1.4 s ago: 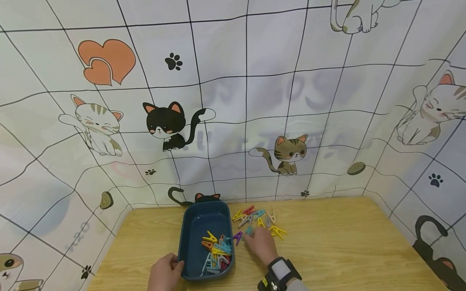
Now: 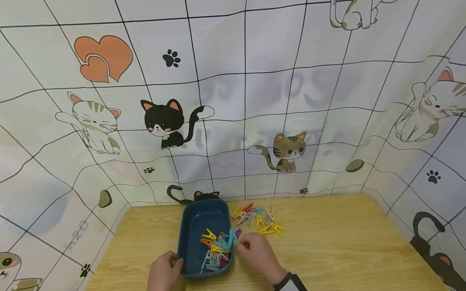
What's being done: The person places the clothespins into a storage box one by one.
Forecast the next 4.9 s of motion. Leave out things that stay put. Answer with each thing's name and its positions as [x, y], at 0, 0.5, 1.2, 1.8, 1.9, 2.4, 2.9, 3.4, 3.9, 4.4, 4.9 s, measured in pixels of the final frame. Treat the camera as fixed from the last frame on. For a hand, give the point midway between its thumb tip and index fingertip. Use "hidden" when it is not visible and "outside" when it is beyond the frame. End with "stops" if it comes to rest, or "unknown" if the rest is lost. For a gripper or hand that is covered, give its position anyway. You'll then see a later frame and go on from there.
light blue clothespin: [233, 236] [218, 252] [211, 260] [211, 260] [211, 260] [211, 260] [211, 260] [211, 260] [211, 260] hidden hidden
purple clothespin: [238, 233] [238, 233] [238, 233] [238, 233] [238, 233] [238, 233] [237, 233] [240, 235] [228, 231] [212, 257] [212, 257]
right hand: [242, 248] [226, 259] [239, 249] [243, 244] [242, 244] [242, 243] [245, 243] [247, 246] [236, 243] [226, 251] [244, 238]

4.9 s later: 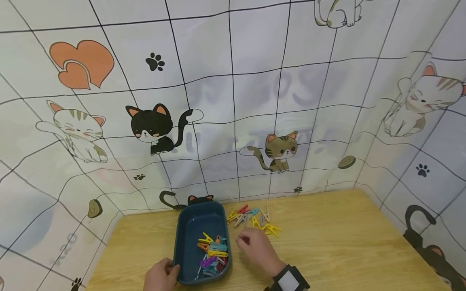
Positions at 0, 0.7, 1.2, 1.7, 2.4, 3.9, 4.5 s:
gray clothespin: [262, 220] [262, 220] [262, 220] [262, 220] [262, 221] [219, 238] [219, 236]
right hand: [240, 242] [257, 230] [264, 225] [266, 227] [268, 227] [228, 238] [236, 237]

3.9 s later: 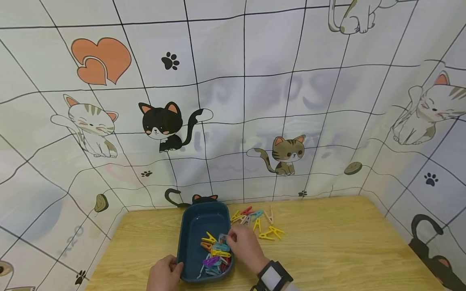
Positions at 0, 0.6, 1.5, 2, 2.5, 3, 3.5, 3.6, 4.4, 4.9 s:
yellow clothespin: [267, 235] [267, 235] [267, 235] [267, 235] [265, 235] [262, 233] [250, 226] [246, 227] [222, 242] [223, 243]
right hand: [231, 239] [240, 238] [265, 232] [274, 231] [275, 233] [273, 234] [260, 230] [257, 231] [233, 242] [240, 240]

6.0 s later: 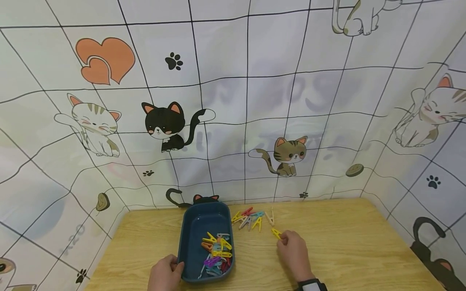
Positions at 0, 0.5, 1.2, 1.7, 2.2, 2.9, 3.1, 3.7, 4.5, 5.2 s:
yellow clothespin: [277, 234] [278, 234] [266, 232] [247, 233] [229, 237] [212, 254] [203, 254] stops
right hand: [283, 241] [285, 244] [274, 243] [255, 243] [240, 248] [224, 254] [226, 253] [243, 241] [258, 232] [262, 232]

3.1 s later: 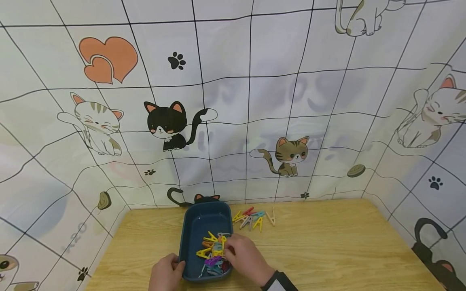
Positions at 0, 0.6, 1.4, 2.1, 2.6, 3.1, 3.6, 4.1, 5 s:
yellow clothespin: [258, 223] [258, 223] [258, 223] [258, 223] [259, 223] [254, 222] [238, 220] [227, 227] [222, 224]
right hand: [228, 252] [244, 240] [259, 232] [263, 232] [265, 232] [262, 230] [249, 228] [237, 234] [244, 232]

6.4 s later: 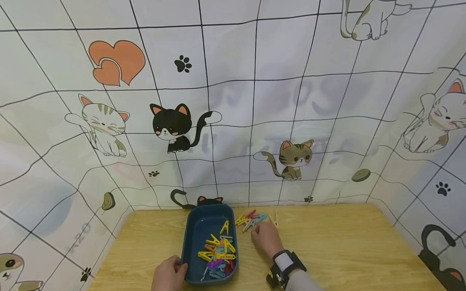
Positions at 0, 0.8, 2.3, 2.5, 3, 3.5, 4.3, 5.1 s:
gray clothespin: [253, 224] [254, 224] [225, 239] [224, 239] [219, 233] stops
right hand: [260, 236] [260, 236] [232, 240] [232, 240] [241, 232] [255, 227] [252, 234] [254, 234]

